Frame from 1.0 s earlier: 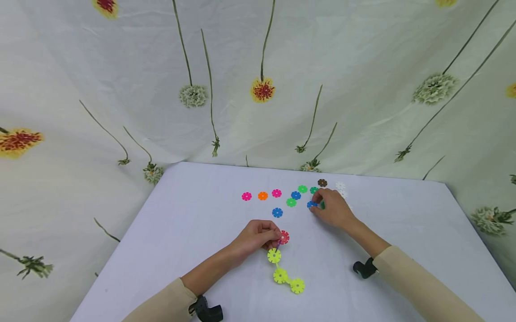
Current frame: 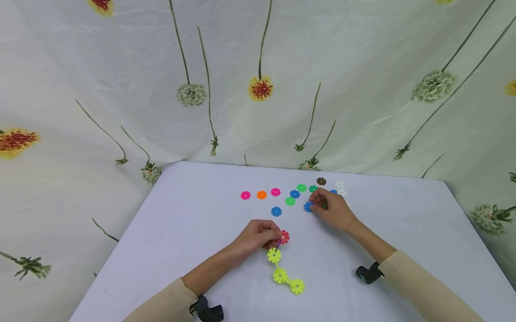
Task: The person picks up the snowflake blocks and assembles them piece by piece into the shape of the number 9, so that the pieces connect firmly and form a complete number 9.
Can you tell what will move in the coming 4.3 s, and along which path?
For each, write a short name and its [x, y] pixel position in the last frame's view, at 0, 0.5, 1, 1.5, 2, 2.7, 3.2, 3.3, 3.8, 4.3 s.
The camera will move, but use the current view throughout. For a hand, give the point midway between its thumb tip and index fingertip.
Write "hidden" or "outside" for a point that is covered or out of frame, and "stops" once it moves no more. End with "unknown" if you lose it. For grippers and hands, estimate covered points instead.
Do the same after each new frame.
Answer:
blue snowflake block: [309, 207] [306, 211] [299, 221] [294, 226] [292, 230] [291, 233] [288, 237] [289, 238] [290, 234] [287, 230]
right hand: [301, 204] [298, 210] [290, 218] [286, 224] [286, 228] [283, 231] [282, 236] [282, 237] [283, 231] [303, 210]

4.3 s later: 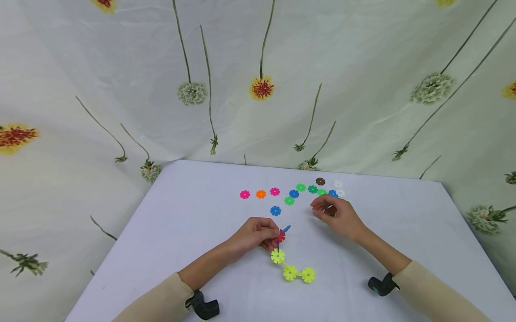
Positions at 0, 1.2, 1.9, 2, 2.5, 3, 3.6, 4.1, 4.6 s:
teal snowflake block: hidden [323, 203] [319, 201] [317, 204] [308, 217] [301, 223] [298, 225] stops
right hand: [302, 210] [313, 202] [311, 200] [309, 202] [299, 215] [292, 219] [290, 221] stops

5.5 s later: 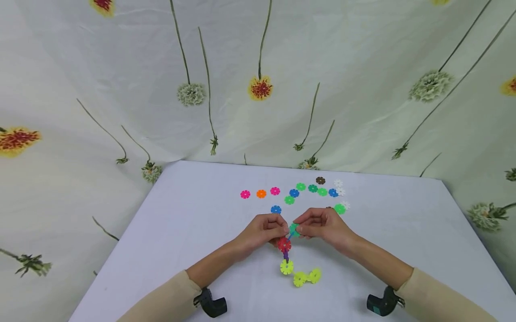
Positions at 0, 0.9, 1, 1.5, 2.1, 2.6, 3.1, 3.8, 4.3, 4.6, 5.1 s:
chain of linked snowflake blocks: [286, 267] [283, 275] [282, 275] [277, 276] [277, 275] [277, 275] [279, 275] [281, 275] stops
blue snowflake block: [289, 237] [282, 242] [280, 243] [277, 243] [277, 242] [277, 242] [279, 241] [280, 242] stops
teal snowflake block: [293, 231] [288, 234] [286, 235] [283, 236] [283, 235] [284, 234] [285, 234] [286, 235] stops
brown snowflake block: [329, 210] [329, 210] [329, 210] [329, 210] [328, 211] [326, 209] [317, 212] [300, 230] [295, 233] stops
right hand: [286, 226] [294, 225] [299, 223] [321, 211] [321, 211] [320, 209] [311, 212] [294, 228] [288, 231] [286, 232] [286, 236]

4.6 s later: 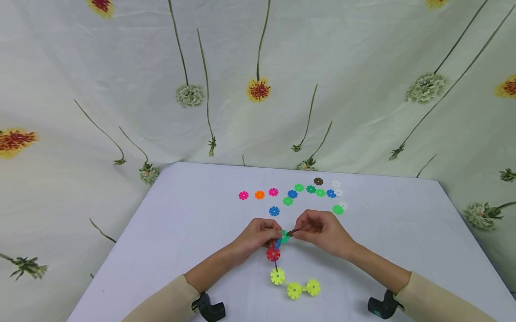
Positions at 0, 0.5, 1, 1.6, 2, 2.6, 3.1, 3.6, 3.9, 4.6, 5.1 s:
chain of linked snowflake blocks: [277, 276] [279, 280] [287, 289] [283, 286] [277, 287] [270, 282] [271, 281] [273, 278] [275, 276] [278, 278] [280, 279]
blue snowflake block: [278, 244] [279, 246] [279, 256] [275, 254] [269, 255] [264, 249] [266, 247] [268, 246] [269, 245] [270, 246] [272, 248]
teal snowflake block: [285, 237] [285, 239] [283, 248] [279, 246] [273, 246] [269, 241] [270, 240] [272, 239] stops
brown snowflake block: [292, 233] [291, 235] [289, 242] [285, 238] [280, 238] [276, 235] [276, 233] stops
blue snowflake block: [274, 211] [274, 211] [274, 211] [274, 211] [274, 211] [274, 211] [283, 218] [289, 223] [291, 223] [287, 226] [287, 229]
left hand: [273, 235] [274, 238] [274, 244] [270, 242] [264, 242] [260, 238] [260, 236] [263, 235] stops
right hand: [285, 233] [285, 237] [284, 241] [281, 225] [269, 212] [265, 212] [275, 213] [280, 219] [282, 219] [280, 224] [280, 225]

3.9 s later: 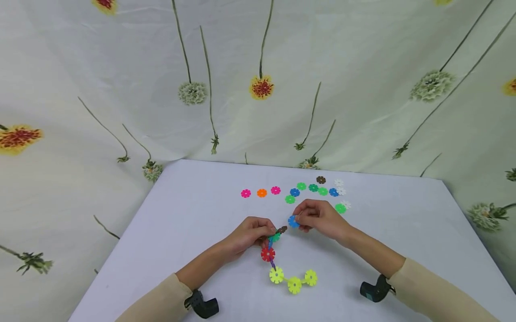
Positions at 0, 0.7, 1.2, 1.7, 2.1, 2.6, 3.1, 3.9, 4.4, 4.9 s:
chain of linked snowflake blocks: [277, 275] [280, 276] [282, 277] [291, 279] [294, 284] [288, 283] [283, 284] stops
blue snowflake block: [271, 243] [272, 245] [274, 247] [279, 251] [280, 258] [271, 256] stops
teal snowflake block: [274, 237] [276, 237] [277, 240] [281, 242] [279, 247] [271, 244] stops
brown snowflake block: [281, 230] [282, 231] [282, 232] [286, 235] [285, 239] [275, 236] stops
blue snowflake block: [293, 222] [289, 225] [290, 227] [292, 227] [291, 232] [283, 229] [280, 231] [282, 233] stops
light green snowflake block: [340, 208] [340, 208] [340, 208] [340, 208] [340, 208] [340, 208] [340, 208] [338, 208] [329, 212] [311, 221]
left hand: [266, 233] [267, 234] [268, 236] [272, 237] [278, 230] [272, 229] [268, 229] [270, 232] stops
right hand: [284, 217] [282, 222] [282, 224] [285, 224] [282, 229] [297, 218] [331, 205] [329, 207] [321, 210] [304, 221]

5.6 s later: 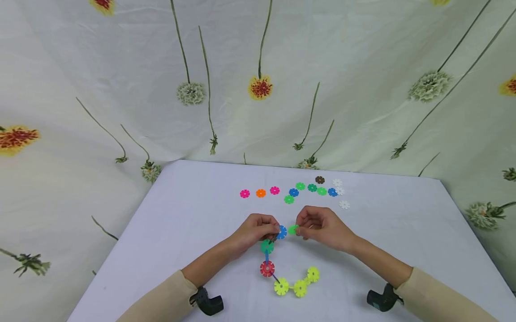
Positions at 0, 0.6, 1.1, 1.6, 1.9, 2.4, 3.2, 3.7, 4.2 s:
chain of linked snowflake blocks: [281, 286] [282, 288] [283, 289] [296, 297] [300, 293] [290, 288] [285, 291] stops
blue snowflake block: [267, 257] [268, 259] [268, 260] [275, 272] [276, 271] [265, 267] stops
teal snowflake block: [267, 246] [267, 248] [267, 250] [272, 261] [272, 260] [261, 257] stops
brown snowflake block: [272, 238] [273, 239] [273, 241] [276, 251] [276, 250] [264, 248] stops
blue snowflake block: [281, 232] [282, 233] [283, 235] [283, 243] [280, 242] [270, 239] stops
light green snowflake block: [293, 230] [290, 232] [289, 233] [289, 238] [288, 235] [277, 233] stops
light green snowflake block: [289, 199] [289, 199] [289, 199] [289, 199] [289, 199] [289, 199] [291, 201] [291, 204] [292, 224]
left hand: [269, 230] [271, 232] [272, 232] [273, 238] [271, 238] [260, 237] stops
right hand: [287, 230] [284, 235] [285, 237] [283, 238] [283, 233] [284, 206] [279, 202] [280, 204] [283, 221]

